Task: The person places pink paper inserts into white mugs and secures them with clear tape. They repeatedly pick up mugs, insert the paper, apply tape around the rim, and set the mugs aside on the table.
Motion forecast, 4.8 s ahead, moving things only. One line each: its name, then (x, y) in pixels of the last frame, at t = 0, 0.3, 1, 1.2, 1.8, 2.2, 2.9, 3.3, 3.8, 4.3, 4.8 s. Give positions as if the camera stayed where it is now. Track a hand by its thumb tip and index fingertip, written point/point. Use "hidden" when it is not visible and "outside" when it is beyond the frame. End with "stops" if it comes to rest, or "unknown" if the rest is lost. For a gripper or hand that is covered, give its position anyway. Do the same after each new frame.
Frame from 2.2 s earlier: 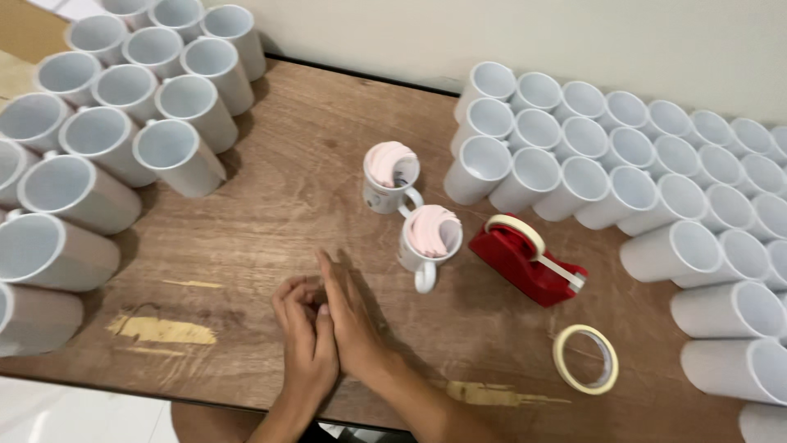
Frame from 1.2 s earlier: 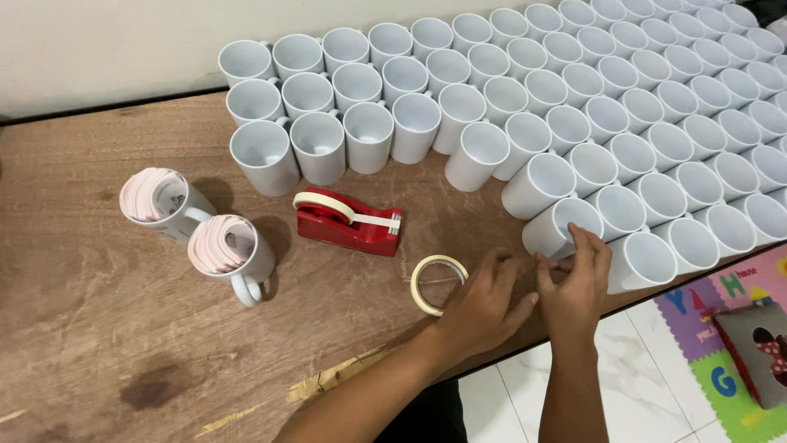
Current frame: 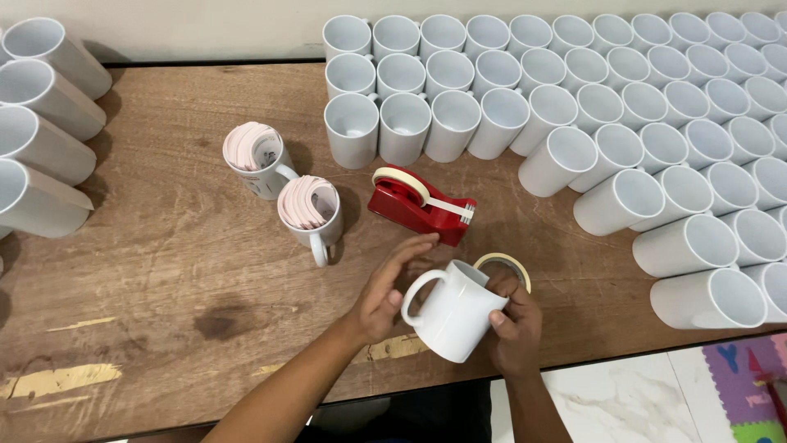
plain white mug: (457, 311) (433, 324) (370, 315) (363, 314) (361, 318) (364, 318) (365, 317) (366, 317) (367, 317) (367, 316) (360, 315)
pink paper sheet: hidden hidden hidden hidden hidden (318, 200) (318, 185) (304, 185) (298, 194) (319, 178) (348, 327)
left hand: (397, 294)/(431, 249) (400, 301)/(411, 275) (341, 346)/(314, 299) (330, 346)/(309, 306) (331, 346)/(311, 312) (333, 346)/(314, 311) (333, 346)/(314, 313) (333, 347)/(313, 316) (335, 347)/(315, 316) (335, 347)/(315, 315) (307, 351)/(306, 314)
right hand: (493, 313)/(498, 309) (462, 298)/(442, 289) (381, 327)/(377, 279) (380, 329)/(374, 269) (314, 222)/(310, 202) (319, 219)/(312, 196) (332, 184)/(356, 156) (316, 181)/(326, 160) (305, 195)/(304, 191) (341, 170)/(338, 164) (330, 318)/(321, 290)

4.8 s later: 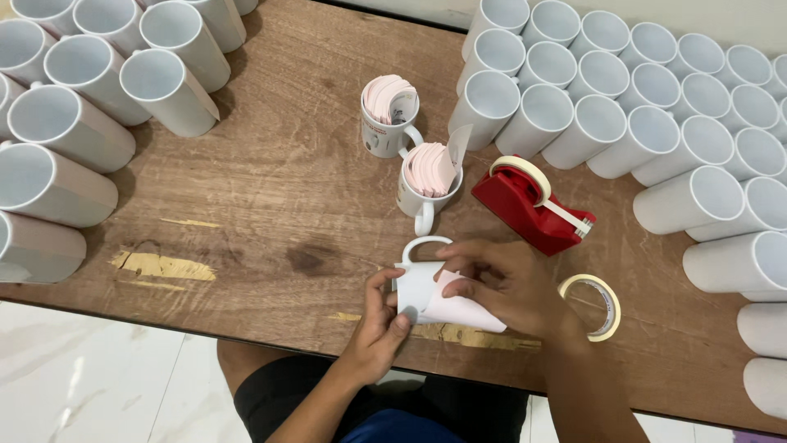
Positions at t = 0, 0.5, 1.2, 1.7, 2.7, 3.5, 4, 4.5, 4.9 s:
pink paper sheet: (460, 303) (438, 294) (433, 296) stops
left hand: (405, 313)/(403, 277) (414, 310)/(403, 273) (416, 316)/(407, 279) (414, 326)/(409, 277) stops
right hand: (444, 288)/(441, 259) (449, 313)/(451, 277) (447, 323)/(444, 277) stops

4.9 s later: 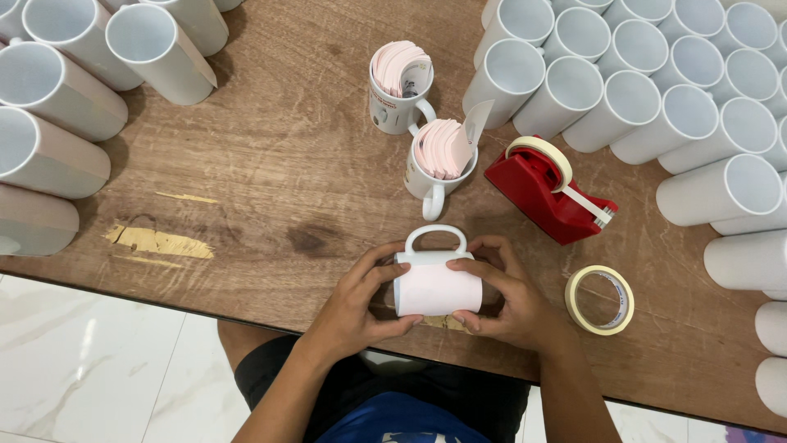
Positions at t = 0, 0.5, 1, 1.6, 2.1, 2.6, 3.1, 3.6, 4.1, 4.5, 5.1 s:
small piece of tape: hidden hidden hidden (593, 204) (605, 207) (617, 228) (620, 223) (639, 220) (482, 239) stops
right hand: (454, 318)/(452, 266) (455, 317)/(453, 265) (456, 325)/(455, 269) (593, 204)/(587, 200) (606, 204)/(603, 211) (618, 229)/(641, 217) (626, 222)/(638, 222) (641, 221)/(650, 211) (463, 315)/(463, 269) stops

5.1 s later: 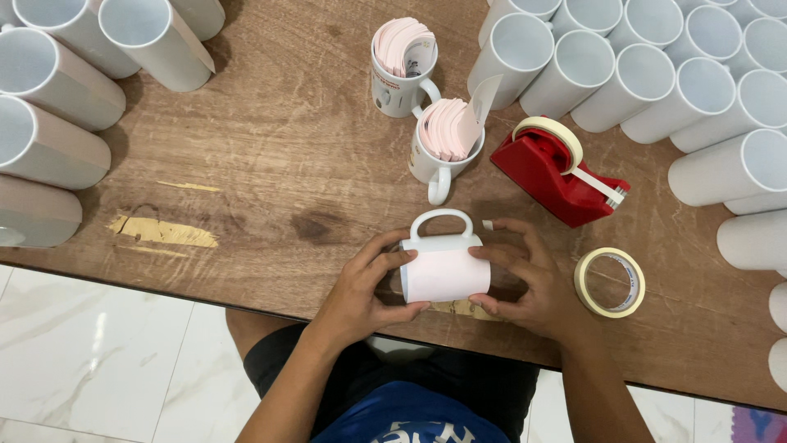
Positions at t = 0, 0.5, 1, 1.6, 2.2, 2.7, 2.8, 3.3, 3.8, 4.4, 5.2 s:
small piece of tape: (488, 224) (489, 223) (499, 217) (495, 235) (443, 250) (442, 254) (441, 254) (440, 253) (443, 264) stops
right hand: (473, 300)/(473, 251) (473, 300)/(474, 253) (482, 305)/(486, 240) (497, 233)/(495, 225) (441, 254)/(440, 245) (434, 262)/(443, 248) (437, 261)/(451, 254) (439, 254)/(455, 249) (440, 318)/(441, 238) (615, 187)/(608, 179) (632, 192)/(619, 200)

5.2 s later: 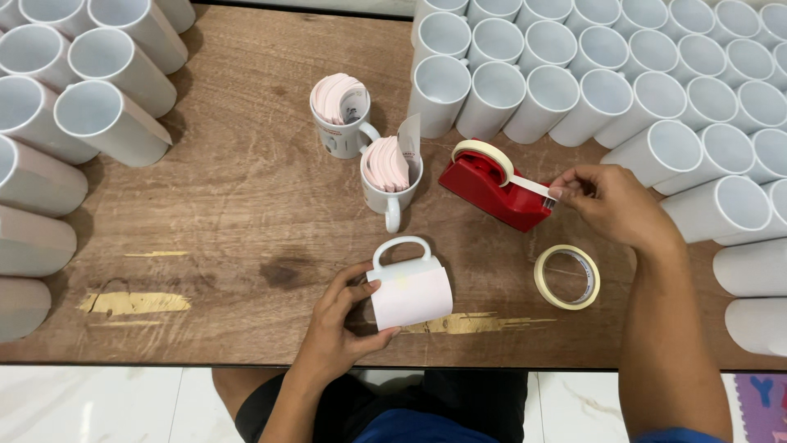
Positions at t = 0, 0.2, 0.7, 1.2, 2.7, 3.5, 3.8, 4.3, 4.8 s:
plain white mug: (409, 293) (409, 290) (408, 286) (406, 285) (404, 284) (403, 285) (406, 285) (426, 296) (423, 310)
pink paper sheet: (412, 298) (411, 295) (411, 291) (409, 288) (407, 288) (406, 289) (408, 288) (425, 286) (419, 282)
small piece of tape: (553, 194) (560, 203) (565, 208) (469, 308) (419, 312) hidden hidden (436, 313) (417, 289)
left hand: (397, 330)/(378, 287) (397, 329)/(378, 283) (397, 327)/(375, 276) (398, 324)/(371, 278) (396, 326)/(370, 282) (393, 323)/(368, 275) (393, 325)/(365, 279) (433, 346)/(405, 303) (423, 340)/(393, 303)
right hand: (560, 192)/(551, 200) (560, 205)/(562, 185) (564, 213)/(578, 201) (472, 312)/(470, 312) (413, 314)/(447, 267) (415, 315)/(420, 283) (419, 314)/(423, 286) (447, 325)/(455, 312) (466, 174)/(446, 143)

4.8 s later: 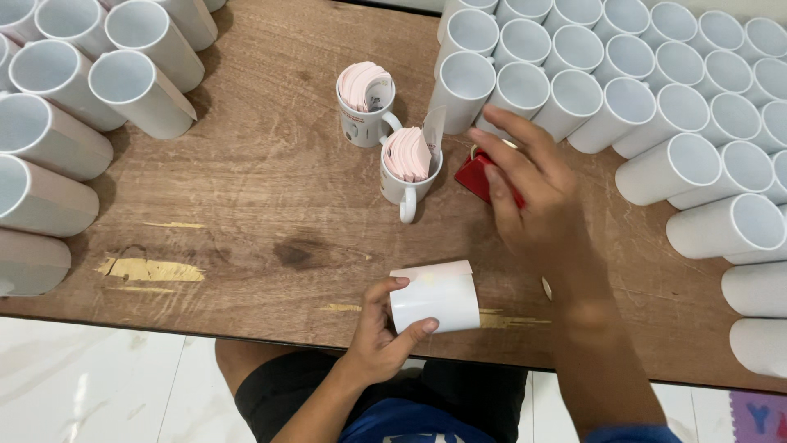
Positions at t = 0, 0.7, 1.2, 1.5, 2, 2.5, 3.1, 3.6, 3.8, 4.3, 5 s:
plain white mug: (434, 298) (436, 274) (423, 258) (426, 265) (422, 265) stops
pink paper sheet: (432, 269) (432, 244) hidden hidden hidden hidden hidden hidden hidden hidden hidden
pink paper sheet: (433, 130) (424, 155) hidden hidden hidden hidden hidden hidden hidden hidden hidden
pink paper sheet with print: hidden hidden hidden (377, 89) (377, 89) (376, 78) (462, 205) (422, 247) (417, 251) (423, 261) (425, 262)
left hand: (432, 327)/(405, 288) (431, 286)/(409, 242) (421, 280)/(394, 234) (424, 283)/(399, 237) (420, 276)/(398, 235) (420, 275)/(399, 238) (421, 279)/(396, 245) (395, 278)/(390, 243) (406, 282)/(398, 247) (409, 286)/(399, 244) (407, 291)/(398, 238)
right hand: (492, 163)/(475, 132) (456, 183)/(415, 149) (452, 168)/(413, 141) (393, 98)/(384, 89) (382, 78)/(371, 67) (383, 50)/(368, 46) (492, 199)/(512, 179) (385, 306)/(396, 274) (405, 293)/(400, 277) (430, 284)/(430, 246) (429, 286)/(440, 248)

